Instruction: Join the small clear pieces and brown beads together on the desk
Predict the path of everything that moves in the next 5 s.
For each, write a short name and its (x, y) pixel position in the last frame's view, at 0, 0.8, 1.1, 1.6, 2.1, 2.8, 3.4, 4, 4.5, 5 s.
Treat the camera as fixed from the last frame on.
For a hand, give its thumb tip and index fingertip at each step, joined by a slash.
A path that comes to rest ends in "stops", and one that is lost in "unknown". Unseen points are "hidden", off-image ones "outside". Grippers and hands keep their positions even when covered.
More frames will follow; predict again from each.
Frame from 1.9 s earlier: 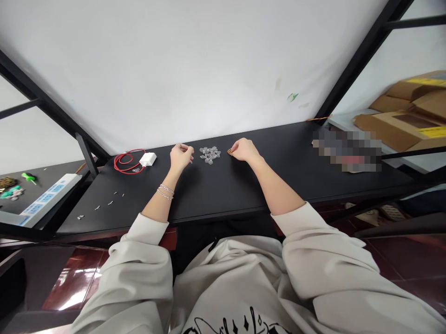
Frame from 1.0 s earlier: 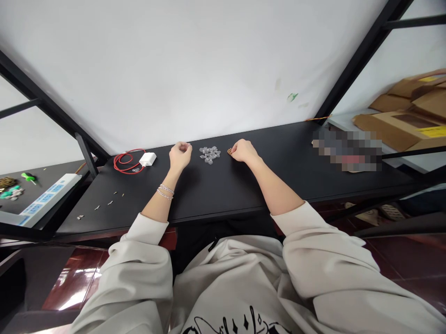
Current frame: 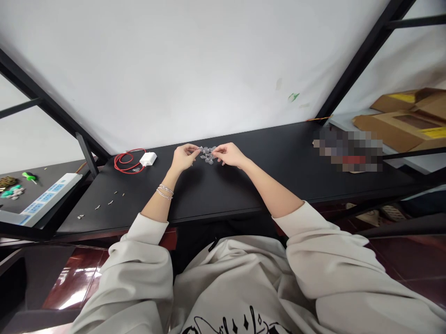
small clear piece: (200, 149) (206, 152) stops
left hand: (204, 151)/(199, 151) (208, 156)/(206, 154) (208, 156)/(207, 154) (210, 157)/(207, 154) stops

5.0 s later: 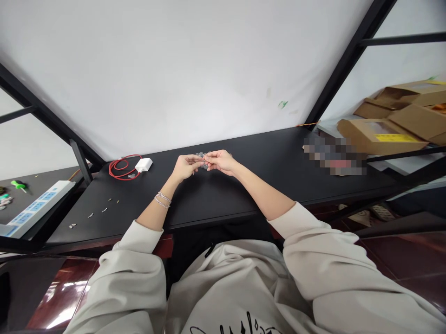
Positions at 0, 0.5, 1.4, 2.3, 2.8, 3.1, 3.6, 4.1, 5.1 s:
small clear piece: (203, 160) (204, 157) (205, 160) (201, 162) (200, 162) (198, 161) (183, 161) hidden hidden
left hand: (206, 163)/(204, 161) (206, 160)/(203, 158) (209, 163)/(206, 162) (203, 163)/(200, 163) (201, 164)/(198, 163) (198, 164)/(197, 163) (184, 164)/(182, 164) (189, 161)/(188, 160) (203, 167)/(198, 164)
right hand: (200, 159)/(203, 160) (203, 150)/(204, 158) (198, 154)/(207, 164) (214, 163)/(211, 161) (213, 163)/(212, 162) (213, 164)/(213, 162) (214, 163)/(213, 161) (212, 164)/(212, 161) (228, 161)/(224, 158)

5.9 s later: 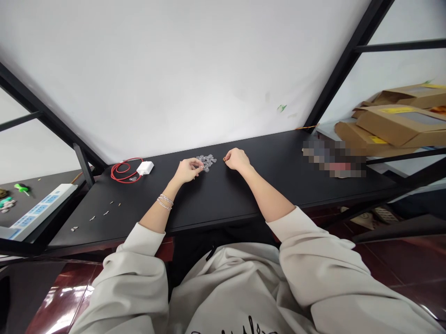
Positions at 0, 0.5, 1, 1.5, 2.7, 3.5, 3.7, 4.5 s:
brown bead: (224, 160) (215, 161) (206, 163) hidden hidden hidden hidden hidden
right hand: (228, 163)/(224, 161) (216, 161)/(217, 161) (206, 167)/(205, 166) (204, 167)/(205, 167) (202, 163)/(205, 166) (205, 158)/(208, 163) stops

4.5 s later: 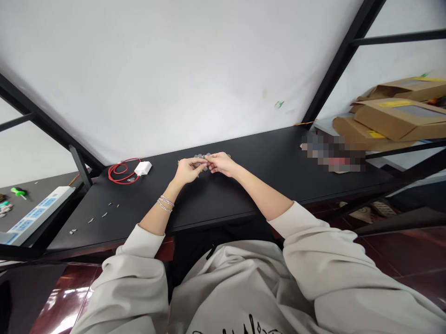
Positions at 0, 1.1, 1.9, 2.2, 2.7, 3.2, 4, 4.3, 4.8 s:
left hand: (207, 165)/(207, 163) (197, 172)/(196, 171) (189, 173)/(194, 170) (189, 173)/(195, 171) (193, 173)/(195, 171) (196, 171)/(197, 170) (196, 172)/(196, 170) (196, 172)/(196, 170) (205, 169)/(201, 170)
right hand: (203, 157)/(206, 162) (201, 164)/(204, 165) (205, 162)/(206, 163) (208, 163)/(208, 163) (208, 163)/(208, 164) (207, 163)/(208, 164) (207, 163)/(208, 163) (207, 163)/(208, 164) (198, 170)/(202, 169)

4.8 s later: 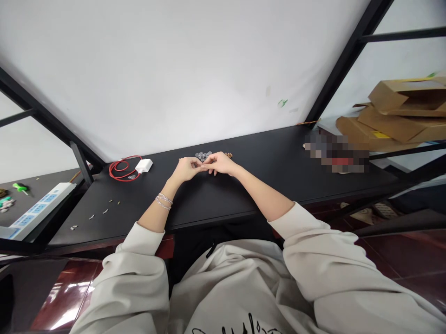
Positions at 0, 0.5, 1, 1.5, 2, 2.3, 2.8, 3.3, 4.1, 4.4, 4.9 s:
small clear piece: (203, 165) (234, 143) (237, 151) stops
right hand: (199, 168)/(203, 167) (233, 141)/(233, 139) (243, 138)/(242, 140) (236, 137)/(234, 139) (205, 168)/(206, 167) (206, 170)/(204, 168) (209, 165)/(206, 165) (206, 166)/(203, 166) (204, 167)/(202, 166) (208, 163)/(205, 163) (207, 168)/(205, 169)

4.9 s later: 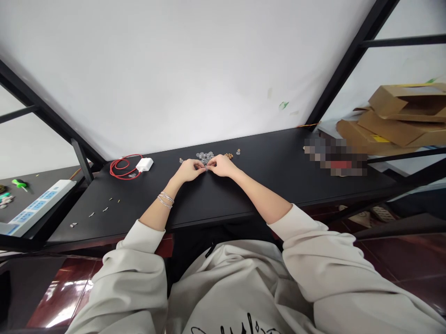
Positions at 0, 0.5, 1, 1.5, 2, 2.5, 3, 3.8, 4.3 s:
right hand: (208, 168)/(206, 168) (207, 171)/(206, 167) (208, 170)/(205, 168) (207, 171)/(205, 168) (207, 172)/(205, 169) (207, 172)/(206, 169) (207, 172)/(206, 169) (207, 172)/(206, 168) (226, 157)/(225, 154)

